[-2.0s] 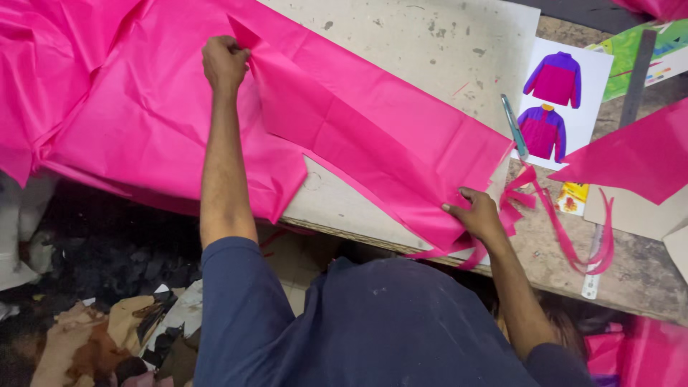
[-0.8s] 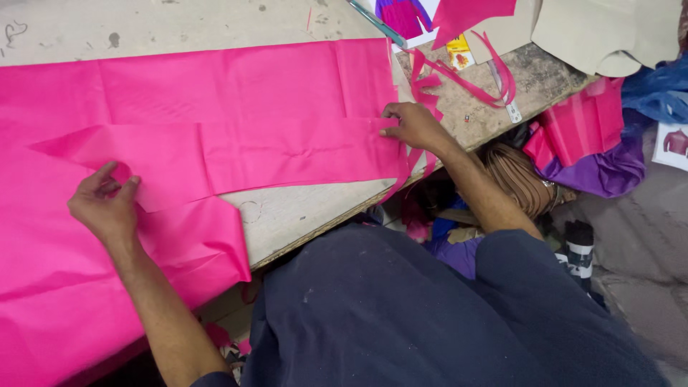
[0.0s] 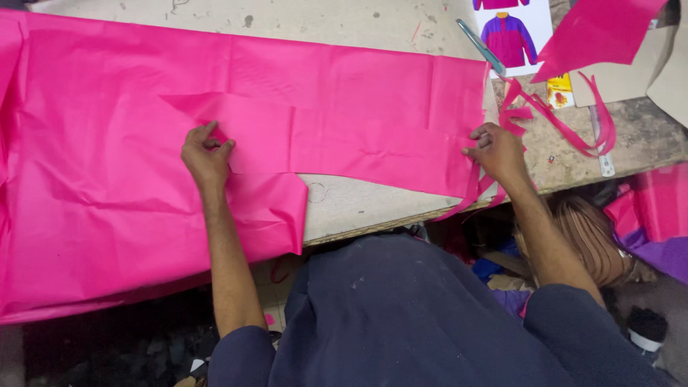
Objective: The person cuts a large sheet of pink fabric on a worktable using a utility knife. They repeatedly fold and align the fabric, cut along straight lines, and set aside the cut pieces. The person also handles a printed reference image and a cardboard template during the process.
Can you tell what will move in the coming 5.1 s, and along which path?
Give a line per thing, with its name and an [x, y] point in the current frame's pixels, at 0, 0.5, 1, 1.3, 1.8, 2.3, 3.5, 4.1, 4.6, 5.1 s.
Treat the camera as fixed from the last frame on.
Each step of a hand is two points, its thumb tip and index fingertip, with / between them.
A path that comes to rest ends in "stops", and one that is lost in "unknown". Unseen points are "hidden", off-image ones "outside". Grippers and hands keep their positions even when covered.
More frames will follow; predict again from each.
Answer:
teal utility knife: [480, 47] [480, 47] [480, 47] [480, 47] [480, 47] [480, 47] [480, 47] [494, 29] [485, 18] [481, 174]
pink fabric sleeve pattern piece: [333, 145] [341, 140] [345, 138] [346, 138] [348, 139] [334, 149] [333, 143] [339, 139] [333, 146] [333, 146]
left hand: [234, 142]/[215, 122] [236, 139]/[211, 114] [238, 138]/[212, 114] [237, 140]/[213, 115] [239, 139]/[214, 116] [235, 146]/[243, 124] [314, 153]/[270, 115] [338, 146]/[293, 106] [469, 152]/[485, 120] [463, 186]/[477, 148]
right hand: [464, 153]/[476, 138] [468, 150]/[476, 137] [469, 149]/[478, 137] [469, 149]/[478, 138] [471, 149]/[478, 137] [473, 154]/[482, 141] [671, 118]/[670, 105] [545, 46]/[554, 26] [541, 18]/[551, 12] [501, 182]/[511, 161]

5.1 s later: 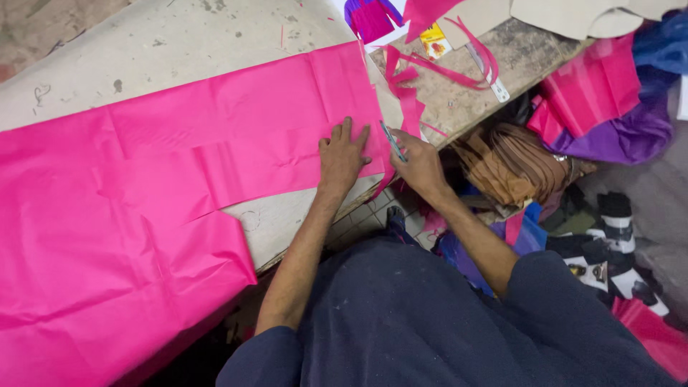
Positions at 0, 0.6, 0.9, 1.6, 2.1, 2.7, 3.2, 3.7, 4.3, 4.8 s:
teal utility knife: [393, 142] [383, 139] [384, 168] [441, 132] [386, 116] [371, 126] stops
left hand: [369, 163]/[366, 126] [370, 174]/[362, 126] [367, 171]/[362, 122] [370, 151]/[368, 101] [271, 154]/[256, 140] [259, 151]/[202, 142] [233, 147]/[179, 157] [198, 166]/[161, 167] [189, 166]/[128, 157] [180, 177]/[168, 158]
right hand: [392, 150]/[392, 129] [372, 148]/[372, 130] [375, 174]/[373, 154] [449, 141]/[437, 120] [405, 121]/[389, 111] [380, 131]/[366, 125] stops

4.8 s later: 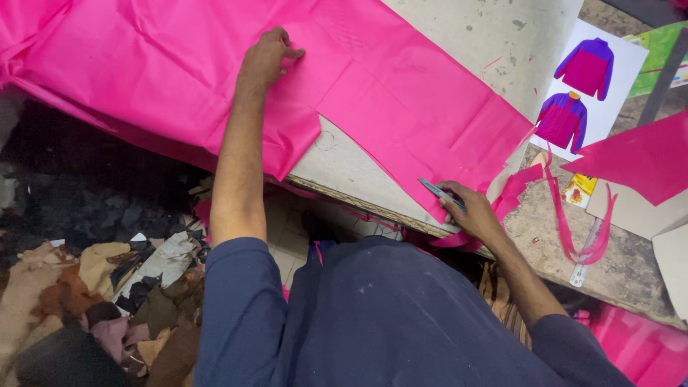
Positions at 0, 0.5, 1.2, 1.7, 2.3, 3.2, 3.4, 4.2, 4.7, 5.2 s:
teal utility knife: [441, 193] [447, 188] [360, 139] [369, 146] [457, 239] [288, 79] [280, 72] [368, 145] [383, 48] outside
left hand: [294, 68]/[302, 49] [289, 60]/[294, 44] [331, 97]/[301, 51] [333, 101]/[304, 63] [335, 110]/[308, 66] [276, 59]/[298, 41] [280, 54]/[299, 39] [286, 57]/[302, 42] [318, 42]/[303, 17] [309, 27]/outside
right hand: [440, 202]/[439, 185] [448, 198]/[447, 182] [365, 146]/[358, 134] [374, 157]/[368, 144] [460, 251]/[452, 235] [298, 90]/[281, 72] [290, 83]/[274, 67] [369, 153]/[362, 139] [387, 62]/[380, 40] outside

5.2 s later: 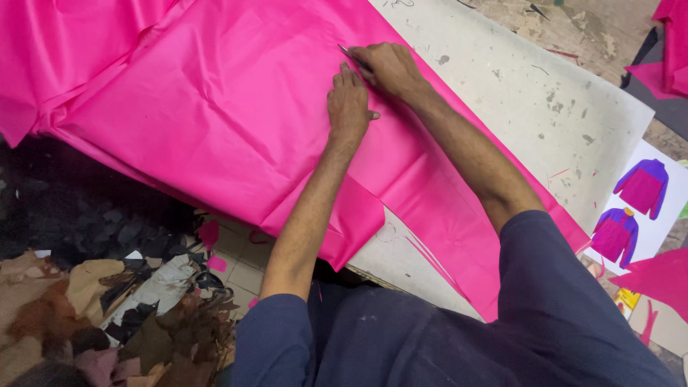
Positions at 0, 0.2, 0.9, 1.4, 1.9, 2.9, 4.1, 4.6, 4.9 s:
teal utility knife: [355, 58] [353, 57] [386, 98] [453, 195] [485, 237] [512, 335] [337, 84] [338, 145] [322, 195]
left hand: [375, 118]/[351, 73] [377, 119]/[348, 66] [377, 123]/[344, 65] [378, 130]/[344, 67] [378, 131]/[342, 70] [351, 88]/[334, 70] unknown
right hand: [357, 62]/[348, 46] [352, 60]/[344, 46] [392, 106]/[380, 90] [460, 207]/[451, 191] [495, 251]/[483, 233] [508, 349]/[517, 325] [336, 96]/[339, 82] [333, 154]/[339, 143] [313, 203]/[324, 190]

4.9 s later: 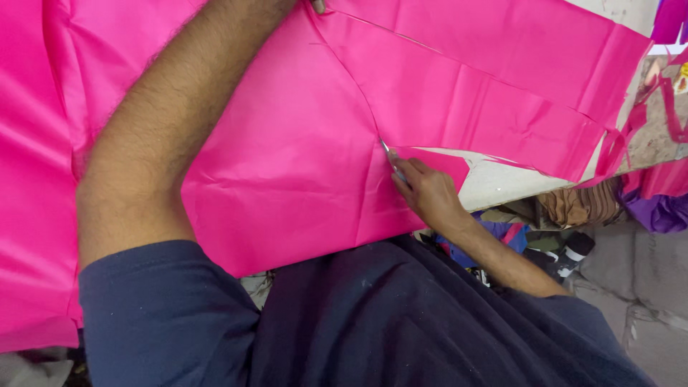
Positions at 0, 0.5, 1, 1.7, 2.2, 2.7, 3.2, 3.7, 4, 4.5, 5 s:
teal utility knife: [394, 163] [404, 167] [576, 136] [582, 214] outside [490, 105] [460, 102] [508, 82] stops
pink fabric sleeve pattern piece: [468, 111] [468, 111] [462, 110] [489, 152] [540, 18] [527, 33] [524, 32] [552, 15] outside outside outside
pink fabric sleeve panel: hidden hidden [493, 127] [533, 166] [585, 21] [563, 33] [558, 33] [608, 16] outside outside outside
right hand: [393, 178]/[393, 157] [422, 190]/[422, 165] [580, 153]/[604, 148] [622, 203]/[627, 197] outside [544, 113]/[533, 94] [496, 112]/[487, 95] [568, 61]/outside outside outside outside

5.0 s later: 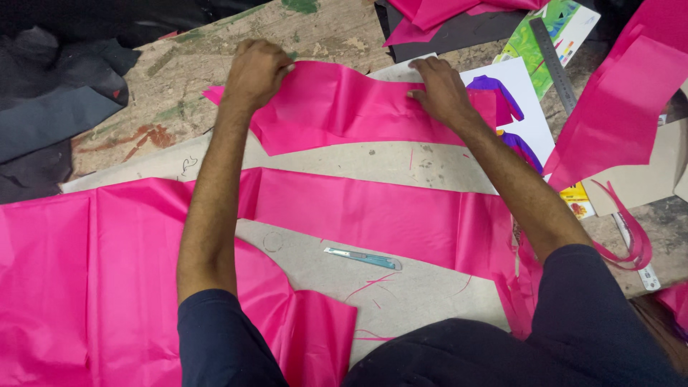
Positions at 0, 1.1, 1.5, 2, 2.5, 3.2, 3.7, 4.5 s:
pink fabric sleeve pattern piece: [349, 105] [524, 225] [389, 144] [359, 111] [358, 110] [360, 111] [361, 111] [455, 81]
left hand: [297, 61]/[297, 62] [422, 219]/[421, 212] [274, 130]/[263, 118] [265, 115]/[259, 128] [281, 126]/[265, 129] [276, 99]/[261, 102] [265, 94]/[248, 90] [480, 26]/[476, 8]
right hand: [404, 95]/[408, 63] outside/[676, 172] [498, 136]/[492, 111] [463, 117]/[462, 89] [457, 116]/[458, 87] [456, 117]/[456, 88] [455, 117]/[456, 89] [444, 90]/[507, 36]

